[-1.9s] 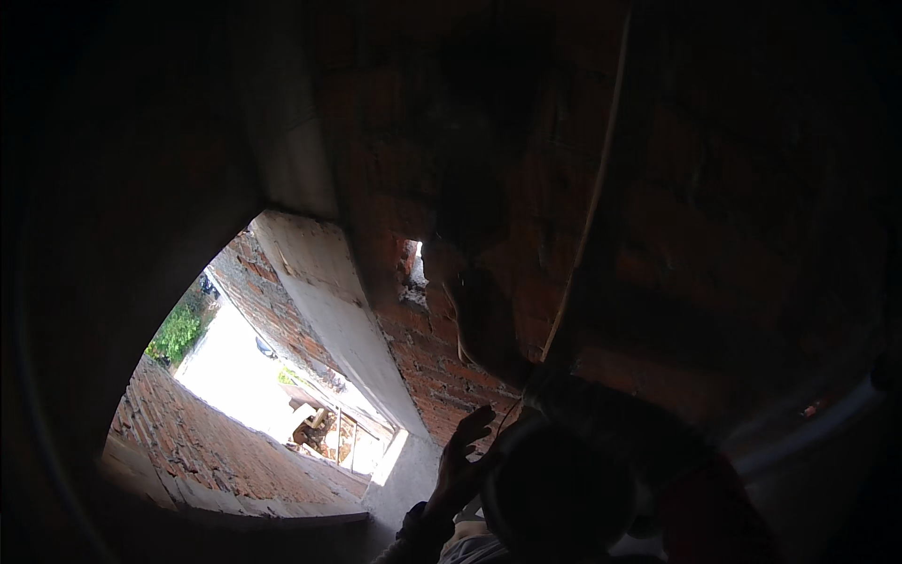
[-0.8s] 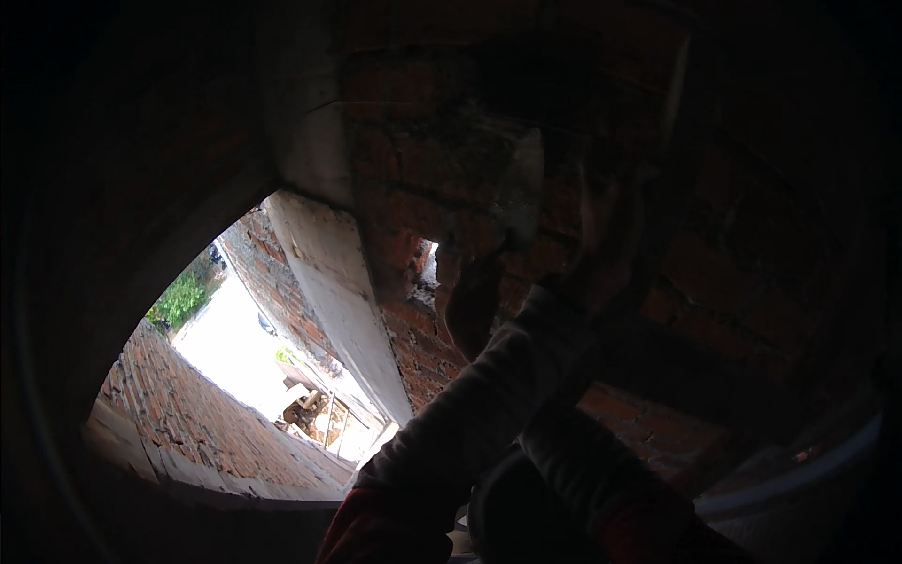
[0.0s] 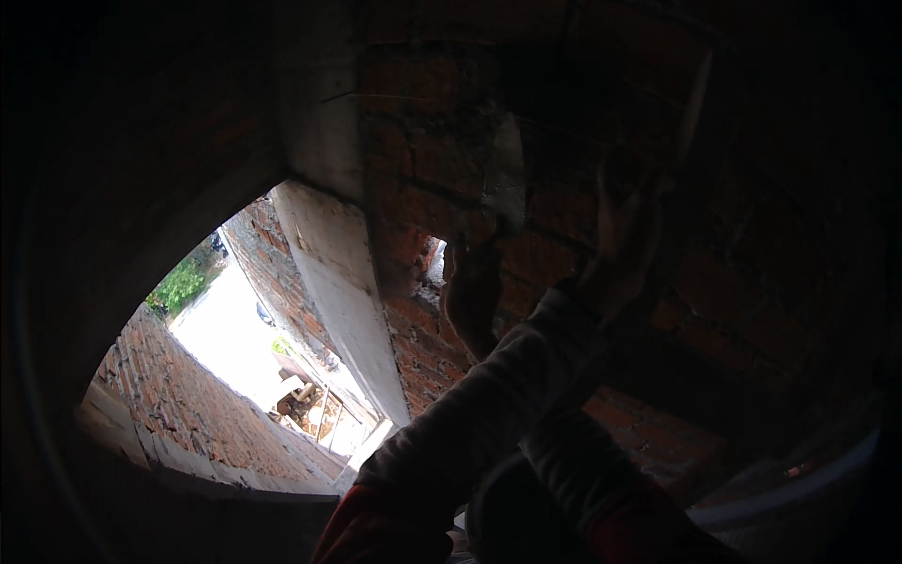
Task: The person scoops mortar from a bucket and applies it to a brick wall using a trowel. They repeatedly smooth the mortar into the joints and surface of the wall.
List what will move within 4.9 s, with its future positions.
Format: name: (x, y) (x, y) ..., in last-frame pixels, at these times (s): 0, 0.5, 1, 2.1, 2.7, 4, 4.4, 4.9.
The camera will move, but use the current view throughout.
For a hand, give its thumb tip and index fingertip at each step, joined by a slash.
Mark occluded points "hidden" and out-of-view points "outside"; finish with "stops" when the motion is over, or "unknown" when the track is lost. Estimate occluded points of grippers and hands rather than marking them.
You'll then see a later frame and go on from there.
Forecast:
pointed steel masonry trowel: (503, 186) (504, 179) (491, 185) (500, 189) (520, 198) (511, 192) (493, 193) (507, 193)
left hand: (663, 178)/(657, 164) (657, 168)/(651, 155) (659, 176)/(651, 161) (652, 168)/(640, 150) (656, 174)/(643, 153) (667, 180)/(650, 162) stops
right hand: (465, 267)/(463, 232) (451, 251)/(459, 233) (455, 251)/(459, 249) (479, 256)/(474, 266) (487, 264)/(488, 269) (479, 252)/(487, 252) (474, 259)/(482, 257) (479, 266)/(485, 263)

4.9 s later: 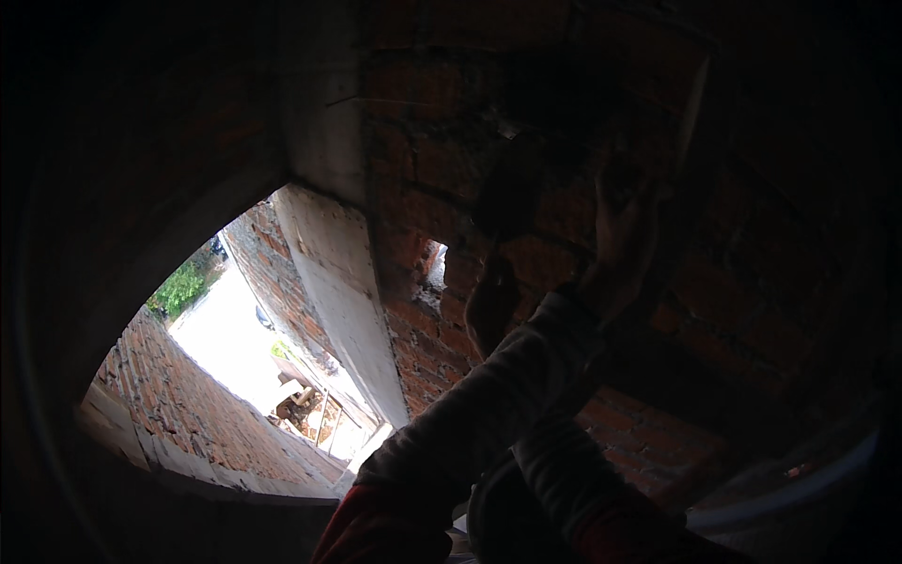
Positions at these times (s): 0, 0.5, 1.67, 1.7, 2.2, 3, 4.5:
pointed steel masonry trowel: (507, 197) (496, 207) (382, 339) (382, 338) (382, 338) (366, 358) (598, 455)
left hand: (656, 181)/(647, 162) (656, 176)/(648, 155) (497, 148)/(468, 134) (498, 147)/(469, 134) (500, 143)/(469, 130) (498, 144)/(465, 133) (414, 346)/(404, 321)
right hand: (479, 269)/(485, 266) (464, 286)/(470, 281) (425, 392)/(421, 379) (425, 392)/(421, 378) (435, 392)/(432, 385) (435, 402)/(437, 393) (658, 503)/(663, 491)

